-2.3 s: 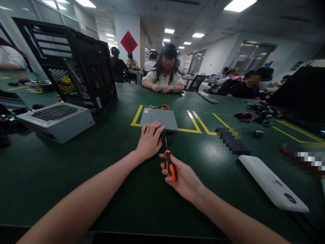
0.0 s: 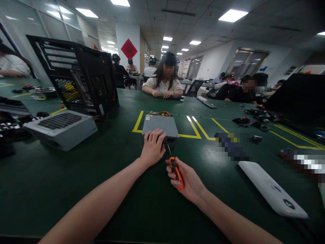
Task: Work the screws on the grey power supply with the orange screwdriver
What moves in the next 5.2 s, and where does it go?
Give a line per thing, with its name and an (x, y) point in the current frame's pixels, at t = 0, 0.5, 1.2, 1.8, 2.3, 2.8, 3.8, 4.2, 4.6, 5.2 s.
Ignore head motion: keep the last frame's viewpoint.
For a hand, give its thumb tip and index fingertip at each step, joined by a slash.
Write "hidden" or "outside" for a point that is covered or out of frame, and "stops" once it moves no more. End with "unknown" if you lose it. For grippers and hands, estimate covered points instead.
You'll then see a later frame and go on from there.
orange and black screwdriver: (174, 167) (174, 167) (173, 167) (172, 167) (167, 167) (168, 167) (168, 167) (168, 167) (173, 168) (170, 167)
right hand: (174, 160)/(169, 162) (174, 160)/(167, 162) (170, 162)/(168, 166) (171, 164)/(167, 168) (169, 164)/(163, 165) (166, 171)/(166, 170) (165, 175)/(166, 171) (166, 173)/(163, 167) (170, 171)/(169, 166) (173, 163)/(165, 164)

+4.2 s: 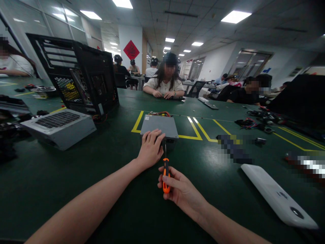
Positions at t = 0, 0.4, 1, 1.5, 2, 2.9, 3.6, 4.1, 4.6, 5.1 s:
right hand: (164, 176)/(161, 169) (168, 173)/(167, 168) (171, 165)/(163, 166) (167, 167)/(163, 166) (165, 164)/(165, 167) (169, 163)/(164, 166) (170, 162)/(167, 166) (168, 163)/(167, 166) stops

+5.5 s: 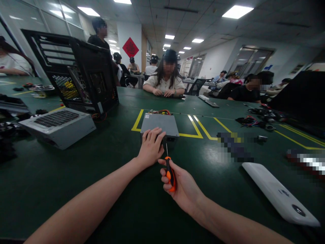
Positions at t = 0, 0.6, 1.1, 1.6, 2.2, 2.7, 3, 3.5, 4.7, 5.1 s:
right hand: (170, 161)/(162, 162) (171, 162)/(163, 162) (169, 162)/(162, 163) (172, 161)/(166, 165) (170, 163)/(163, 164) (171, 163)/(164, 164) (169, 161)/(168, 164) (170, 161)/(168, 164) stops

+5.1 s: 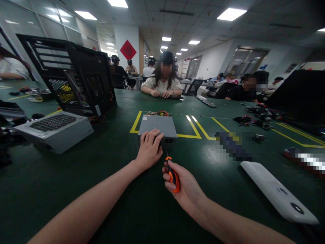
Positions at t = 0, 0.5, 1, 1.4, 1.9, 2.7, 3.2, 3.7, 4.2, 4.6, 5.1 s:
right hand: (169, 162)/(166, 163) (169, 163)/(165, 164) (170, 162)/(163, 162) (170, 163)/(163, 164) (171, 163)/(164, 164) (170, 162)/(164, 163) (171, 162)/(163, 164) (170, 164)/(163, 164) (170, 164)/(163, 165) (163, 161)/(163, 163) (168, 162)/(167, 165)

